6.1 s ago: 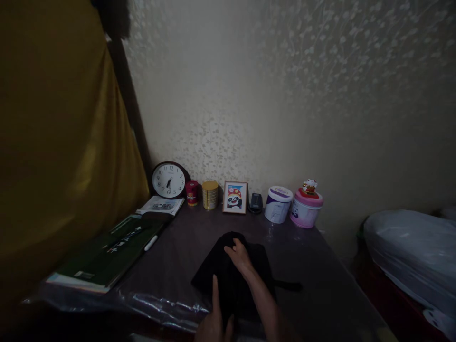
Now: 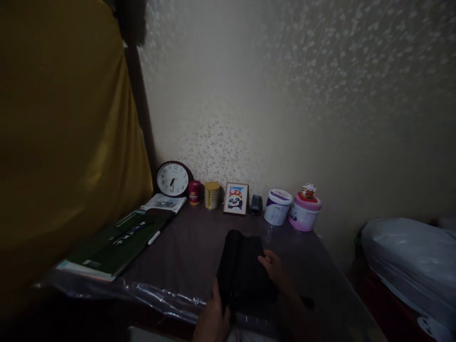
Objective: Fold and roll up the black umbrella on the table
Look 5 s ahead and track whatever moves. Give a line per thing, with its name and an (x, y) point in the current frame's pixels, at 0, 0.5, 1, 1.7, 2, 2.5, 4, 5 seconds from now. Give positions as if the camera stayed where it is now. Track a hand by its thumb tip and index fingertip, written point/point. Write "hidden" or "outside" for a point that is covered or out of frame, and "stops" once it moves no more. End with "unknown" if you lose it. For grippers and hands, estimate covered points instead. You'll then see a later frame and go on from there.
left hand: (224, 306)/(214, 277) (225, 311)/(216, 278) (225, 309)/(213, 276) (223, 315)/(227, 275) (224, 314)/(221, 275) (223, 315)/(220, 276) (225, 310)/(217, 276) (225, 313)/(225, 276)
right hand: (256, 256)/(257, 253) (232, 238)/(232, 235) (222, 244)/(226, 237) (227, 257)/(221, 257) (228, 253)/(222, 250) (219, 250)/(216, 251) (243, 239)/(241, 238) (221, 246)/(220, 240)

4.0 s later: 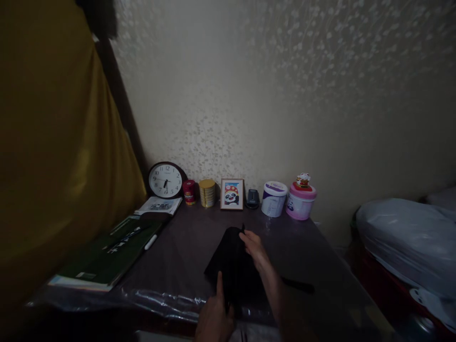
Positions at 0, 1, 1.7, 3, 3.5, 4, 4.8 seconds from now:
right hand: (241, 234)/(239, 233) (220, 243)/(219, 237) (226, 239)/(222, 237) (266, 255)/(263, 256) (255, 254)/(253, 254) (233, 238)/(234, 233) (216, 246)/(218, 237)

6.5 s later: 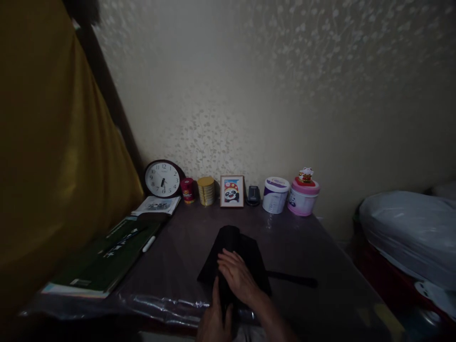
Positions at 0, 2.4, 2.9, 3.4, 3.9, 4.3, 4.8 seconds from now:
black folding umbrella: (232, 266) (241, 272) (240, 271) (240, 270) (235, 268) (234, 267) (232, 264)
left hand: (227, 304)/(215, 280) (230, 301)/(221, 289) (231, 304)/(221, 291) (231, 305)/(217, 288) (227, 304)/(214, 278) (227, 304)/(209, 278) (225, 305)/(217, 277)
right hand: (221, 266)/(213, 265) (239, 311)/(229, 314) (283, 284)/(278, 288) (259, 255)/(258, 259) (224, 241)/(227, 234) (218, 246)/(219, 240) (221, 256)/(215, 258)

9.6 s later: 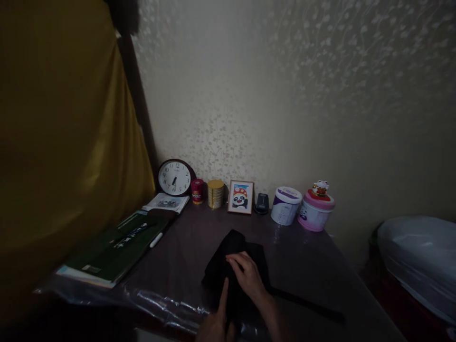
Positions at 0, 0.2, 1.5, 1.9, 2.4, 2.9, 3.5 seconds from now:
left hand: (227, 324)/(223, 282) (226, 324)/(221, 283) (228, 318)/(217, 287) (228, 317)/(217, 287) (228, 318)/(217, 287) (228, 318)/(217, 288) (227, 320)/(213, 280)
right hand: (230, 259)/(224, 258) (231, 257)/(225, 251) (236, 270)/(226, 269) (269, 266)/(264, 266) (258, 260)/(255, 261) (224, 251)/(226, 244) (220, 254)/(223, 247)

